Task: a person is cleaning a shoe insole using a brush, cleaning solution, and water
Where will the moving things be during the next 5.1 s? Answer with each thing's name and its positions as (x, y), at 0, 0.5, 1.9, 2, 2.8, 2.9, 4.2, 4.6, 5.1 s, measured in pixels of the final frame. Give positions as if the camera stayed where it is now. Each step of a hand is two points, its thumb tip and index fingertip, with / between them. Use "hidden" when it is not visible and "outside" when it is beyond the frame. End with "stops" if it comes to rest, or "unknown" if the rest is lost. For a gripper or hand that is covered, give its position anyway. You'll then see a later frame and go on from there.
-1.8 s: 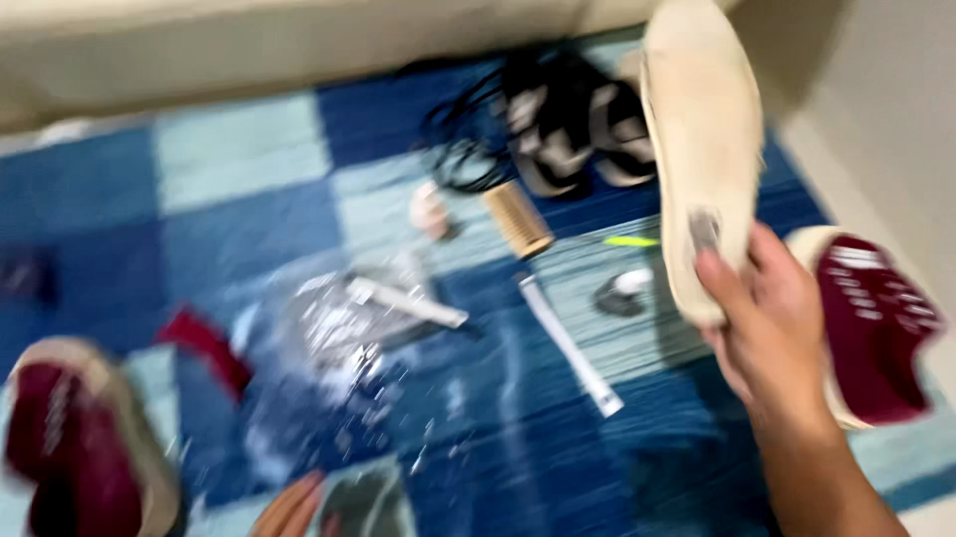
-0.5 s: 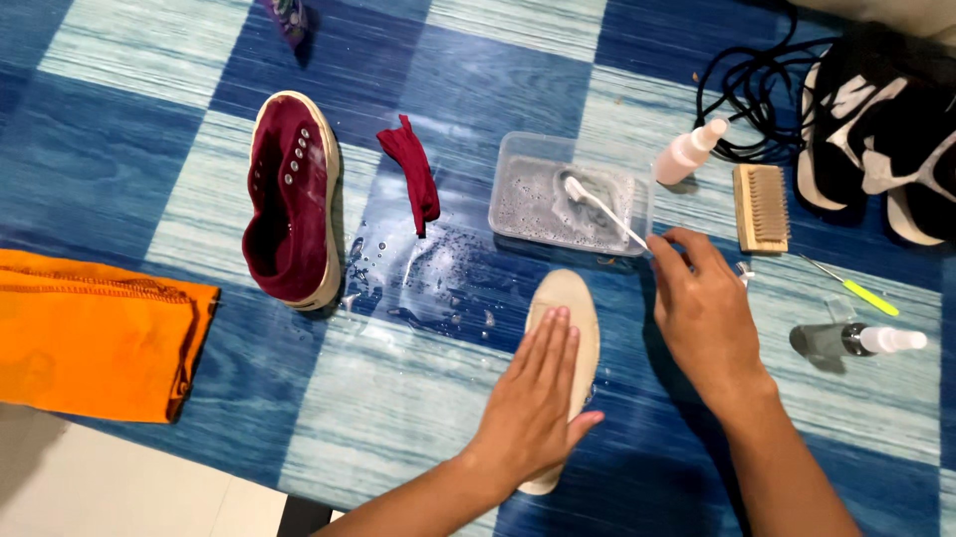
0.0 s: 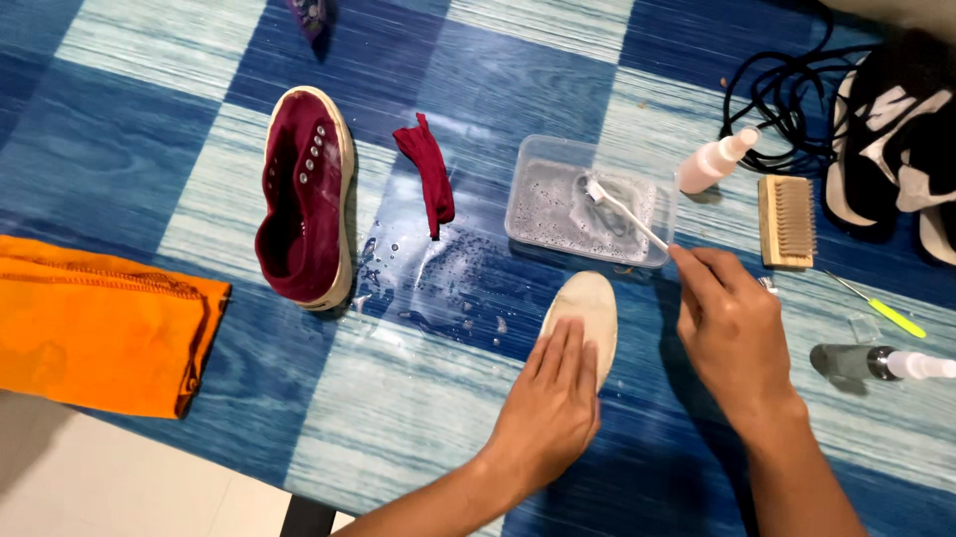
beige Vans insole: (574, 373) (519, 338) (537, 367) (508, 358) (432, 342) (466, 347) (547, 364) (541, 370) (556, 355)
white toothbrush: (645, 230) (649, 234) (642, 237) (642, 239) (645, 241) (655, 239) (734, 268) (744, 271) (755, 275)
left hand: (600, 407)/(597, 343) (485, 331)/(481, 285) (537, 373)/(564, 337) (532, 364)/(531, 322) (408, 339)/(408, 286) (433, 335)/(429, 278) (538, 370)/(529, 322) (532, 373)/(522, 324) (540, 358)/(544, 314)
right hand: (691, 278)/(671, 246) (696, 278)/(678, 249) (687, 280)/(673, 253) (689, 280)/(673, 254) (682, 280)/(673, 249) (695, 278)/(682, 250) (759, 287)/(739, 261) (764, 291)/(750, 266) (779, 295)/(769, 274)

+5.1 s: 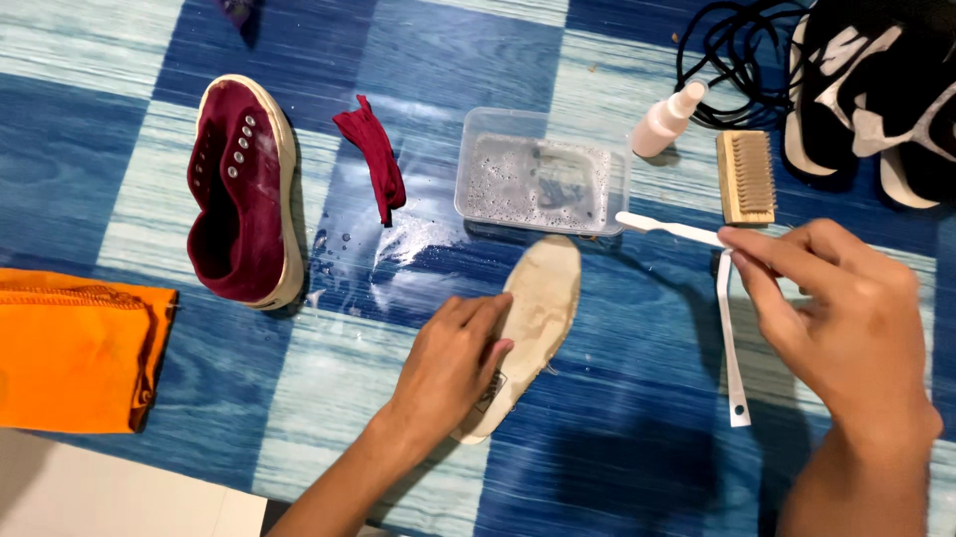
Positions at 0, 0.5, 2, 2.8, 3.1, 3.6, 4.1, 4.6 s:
beige Vans insole: (523, 337) (537, 337) (530, 354) (539, 361) stops
white toothbrush: (710, 237) (640, 332) (629, 355) (622, 346) (627, 355) (631, 349) (632, 332) (627, 354)
left hand: (507, 342)/(507, 296) (528, 357)/(515, 326) (528, 375)/(503, 323) (538, 399)/(538, 296) stops
right hand: (737, 255)/(726, 235) (655, 340)/(652, 321) (644, 374)/(642, 357) (660, 348)/(629, 354) (671, 339)/(642, 342) stops

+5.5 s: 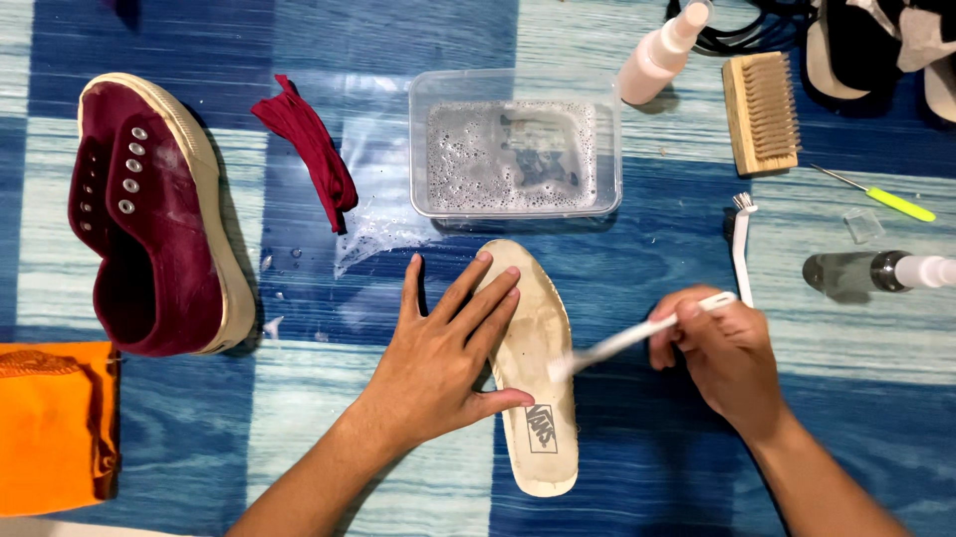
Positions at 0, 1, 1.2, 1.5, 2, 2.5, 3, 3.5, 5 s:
white toothbrush: (642, 331) (723, 249) (664, 191) (701, 179) (653, 330) (649, 320) (643, 326) (640, 339) (633, 301)
left hand: (537, 407)/(515, 290) (536, 407)/(517, 292) (536, 407)/(518, 288) (536, 404)/(514, 288) (538, 409)/(515, 293) (560, 406)/(538, 297) (558, 406)/(539, 297) (555, 408)/(537, 294) (546, 412)/(521, 273)
right hand: (684, 306)/(652, 320) (767, 270)/(742, 261) (724, 191)/(703, 184) (745, 179)/(716, 180) (715, 316)/(680, 323) (697, 311)/(659, 326) (698, 303)/(661, 314) (685, 308)/(650, 327) (667, 289)/(638, 308)

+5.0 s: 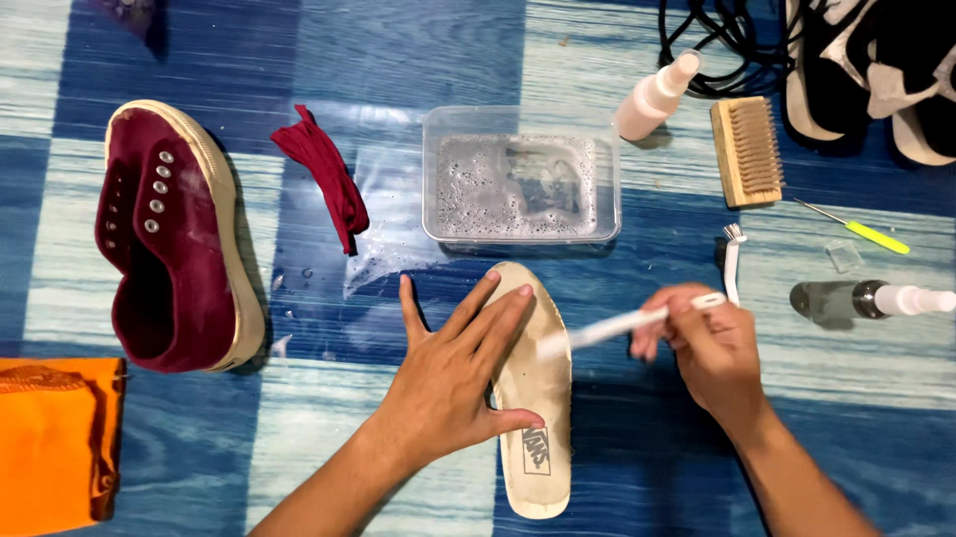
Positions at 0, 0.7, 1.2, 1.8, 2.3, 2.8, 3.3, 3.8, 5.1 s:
white toothbrush: (632, 321) (627, 319) (630, 325) (631, 321) (635, 300) (632, 327) (628, 211) (648, 312) (641, 319)
left hand: (549, 427)/(527, 292) (536, 439)/(530, 297) (529, 441)/(530, 302) (525, 443)/(532, 311) (523, 445)/(516, 294) (523, 445)/(517, 296) (528, 436)/(515, 296) (528, 439)/(506, 297) (522, 405)/(507, 298)
right hand: (665, 309)/(637, 327) (674, 294)/(645, 305) (672, 299)/(643, 312) (677, 292)/(646, 302) (678, 289)/(648, 301) (689, 294)/(657, 303) (677, 206)/(655, 199) (714, 291)/(683, 295) (692, 279)/(658, 296)

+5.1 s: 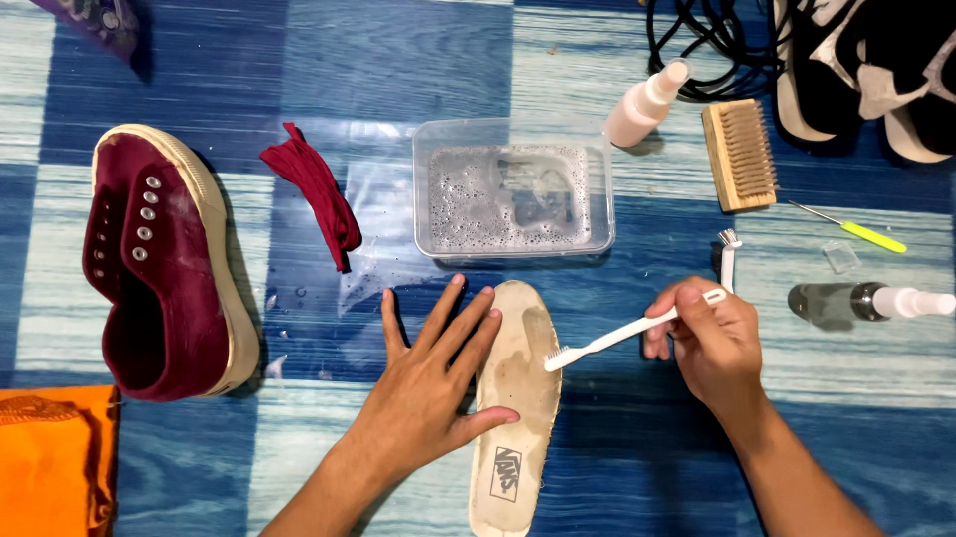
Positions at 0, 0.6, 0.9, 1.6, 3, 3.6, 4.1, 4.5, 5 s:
white toothbrush: (636, 327) (625, 311) (623, 339) (623, 322) (624, 310) (615, 325) (619, 336) (618, 317) (620, 327)
right hand: (686, 286)/(653, 302) (679, 292)/(645, 304) (667, 299)/(637, 311) (663, 301)/(635, 319) (665, 300)/(636, 317) (667, 303)/(637, 306) (671, 301)/(634, 314) stops

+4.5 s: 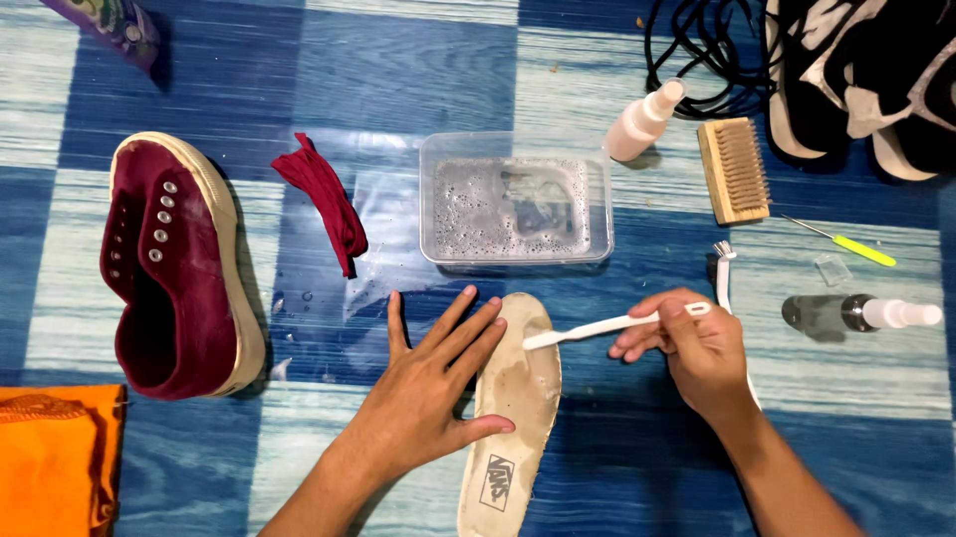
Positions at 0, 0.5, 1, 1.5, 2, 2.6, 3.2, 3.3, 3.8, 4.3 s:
white toothbrush: (617, 324) (619, 333) (618, 332) (615, 326) (614, 328) (686, 251) (676, 218) (676, 241) (624, 298) (622, 287)
right hand: (666, 304)/(634, 319) (669, 302)/(637, 321) (673, 299)/(639, 315) (670, 296)/(637, 314) (669, 302)/(636, 316) (756, 252)/(708, 261) (742, 208)/(692, 215) (755, 220)/(702, 229) (675, 277)/(635, 291) (674, 271)/(636, 289)

